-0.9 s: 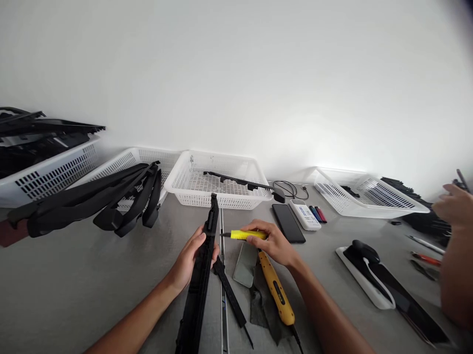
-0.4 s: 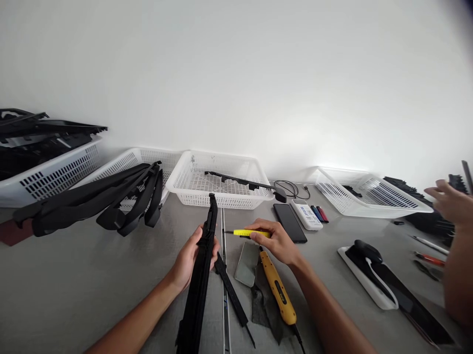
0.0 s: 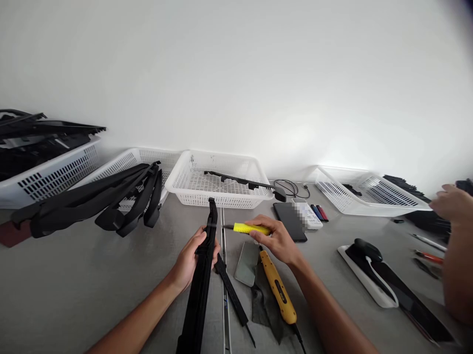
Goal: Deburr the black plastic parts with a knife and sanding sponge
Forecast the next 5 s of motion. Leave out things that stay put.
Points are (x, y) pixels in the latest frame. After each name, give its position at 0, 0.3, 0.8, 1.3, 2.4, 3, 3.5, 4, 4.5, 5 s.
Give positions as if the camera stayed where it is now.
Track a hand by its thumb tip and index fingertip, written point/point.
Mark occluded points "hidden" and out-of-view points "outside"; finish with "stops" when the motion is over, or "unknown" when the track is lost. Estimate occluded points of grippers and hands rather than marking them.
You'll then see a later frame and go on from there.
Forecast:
long black plastic trim part: (202, 277) (202, 277) (202, 278) (201, 278) (201, 278) (201, 276) (203, 257) (203, 257) (205, 248) (201, 247)
yellow utility knife: (243, 228) (244, 227) (245, 226) (242, 232) (241, 225) (240, 245) (241, 225) (239, 225) (243, 216) (239, 227)
left hand: (209, 231)/(213, 241) (209, 230)/(215, 239) (209, 229)/(218, 238) (206, 227)/(218, 234) (203, 225)/(218, 235) (199, 224)/(217, 231) (205, 226)/(220, 230) (208, 227)/(218, 233) (206, 228)/(220, 227) (197, 222)/(216, 226)
right hand: (250, 230)/(244, 226) (250, 228)/(245, 225) (252, 227)/(247, 224) (249, 232)/(244, 229) (248, 233)/(243, 225) (249, 240)/(242, 246) (251, 229)/(245, 224) (248, 232)/(241, 225) (252, 223)/(246, 216) (249, 232)/(243, 228)

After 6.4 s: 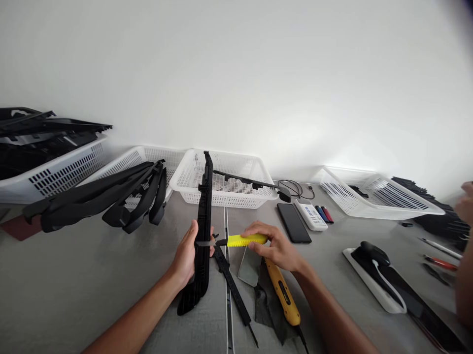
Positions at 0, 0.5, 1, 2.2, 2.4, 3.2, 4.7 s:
long black plastic trim part: (204, 230) (204, 228) (201, 227) (202, 227) (205, 228) (212, 234) (207, 259)
yellow utility knife: (237, 241) (240, 263) (238, 271) (241, 239) (239, 243) (248, 225) (258, 215)
left hand: (198, 218)/(211, 231) (202, 219)/(211, 230) (200, 217)/(209, 228) (198, 216)/(212, 231) (202, 217)/(214, 233) (208, 222)/(218, 238) (214, 242)/(222, 223)
right hand: (248, 246)/(240, 242) (249, 264)/(241, 260) (247, 269)/(238, 267) (247, 243)/(247, 245) (245, 242)/(245, 244) (255, 224)/(255, 231) (264, 217)/(264, 226)

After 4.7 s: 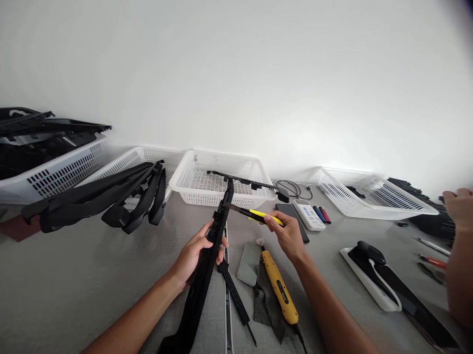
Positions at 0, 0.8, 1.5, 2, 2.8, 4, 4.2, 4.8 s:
long black plastic trim part: (207, 260) (203, 268) (203, 271) (209, 267) (207, 259) (209, 249) stops
yellow utility knife: (257, 215) (253, 219) (265, 209) (253, 218) (246, 227) (251, 221) stops
left hand: (214, 242)/(221, 224) (214, 228)/(222, 244) (217, 233)/(224, 251) (216, 229)/(220, 246) (215, 230)/(219, 231) (218, 232)/(222, 237) stops
right hand: (263, 217)/(263, 226) (260, 218)/(260, 226) (270, 212)/(269, 216) (257, 223)/(257, 220) (253, 233)/(251, 227) (257, 226)/(255, 222) stops

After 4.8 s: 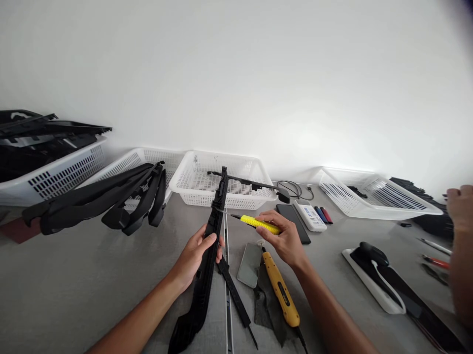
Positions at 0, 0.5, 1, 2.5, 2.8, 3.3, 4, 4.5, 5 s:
left hand: (220, 232)/(221, 239) (220, 232)/(220, 239) (221, 232)/(221, 240) (221, 232)/(221, 239) (221, 232)/(221, 240) (215, 229)/(214, 222) (213, 213)/(212, 214) (216, 207)/(214, 212) (191, 205)/(199, 208)

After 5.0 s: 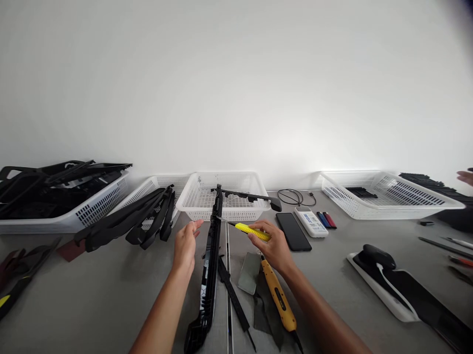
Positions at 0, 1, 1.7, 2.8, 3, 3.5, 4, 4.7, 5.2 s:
long black plastic trim part: (211, 260) (217, 250) (222, 241) (218, 233) (218, 231) (218, 230) (218, 231) (217, 227) (215, 224)
yellow utility knife: (245, 228) (246, 226) (250, 226) (245, 233) (246, 228) (246, 230) (247, 226) (248, 231) (244, 238)
left hand: (195, 221)/(202, 223) (215, 246)/(218, 234) (218, 245)/(226, 242) (212, 241)/(219, 237) (212, 241)/(221, 236) (213, 241)/(219, 231) (213, 243)/(219, 234) (215, 241)/(221, 238) (214, 241)/(222, 242)

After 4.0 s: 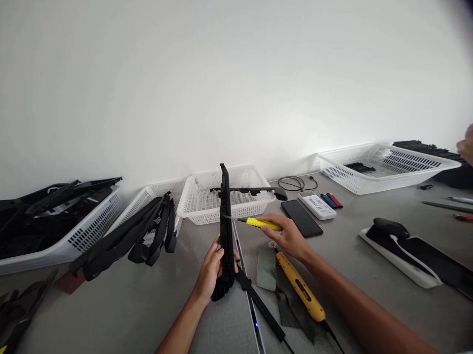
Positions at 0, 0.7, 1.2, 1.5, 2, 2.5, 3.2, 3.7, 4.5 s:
long black plastic trim part: (226, 232) (224, 229) (222, 226) (221, 221) (222, 221) (215, 218) (211, 216) stops
yellow utility knife: (255, 222) (257, 226) (255, 235) (254, 237) (253, 240) (252, 233) (247, 235) (250, 249) (247, 250)
left hand: (223, 246)/(227, 235) (225, 244)/(230, 240) (224, 244)/(232, 243) (223, 244)/(232, 237) (222, 243)/(232, 234) (216, 242)/(230, 240) (208, 237)/(225, 234) (201, 236)/(223, 233) (207, 236)/(224, 233)
right hand: (261, 228)/(255, 222) (262, 228)/(256, 224) (260, 234)/(255, 233) (259, 234)/(254, 233) (260, 239)/(255, 238) (258, 230)/(258, 237) (255, 236)/(251, 236) (256, 246)/(252, 247) (253, 250)/(250, 250)

